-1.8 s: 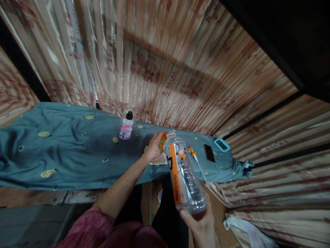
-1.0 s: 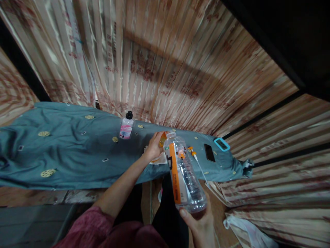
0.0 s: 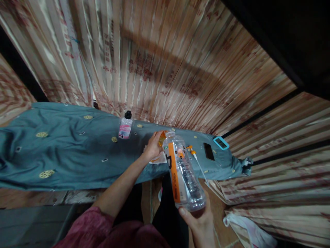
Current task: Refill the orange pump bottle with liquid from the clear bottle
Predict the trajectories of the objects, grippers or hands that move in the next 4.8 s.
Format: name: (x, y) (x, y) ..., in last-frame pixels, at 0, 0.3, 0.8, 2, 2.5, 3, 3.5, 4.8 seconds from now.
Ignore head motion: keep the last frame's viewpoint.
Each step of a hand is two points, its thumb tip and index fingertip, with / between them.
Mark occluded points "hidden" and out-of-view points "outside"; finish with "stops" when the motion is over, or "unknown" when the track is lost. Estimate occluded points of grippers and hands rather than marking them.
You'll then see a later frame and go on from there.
right hand: (180, 202)/(194, 187) (179, 203)/(194, 187) (179, 203)/(194, 187) (179, 203)/(192, 187) (183, 204)/(194, 186) (185, 206)/(193, 185) stops

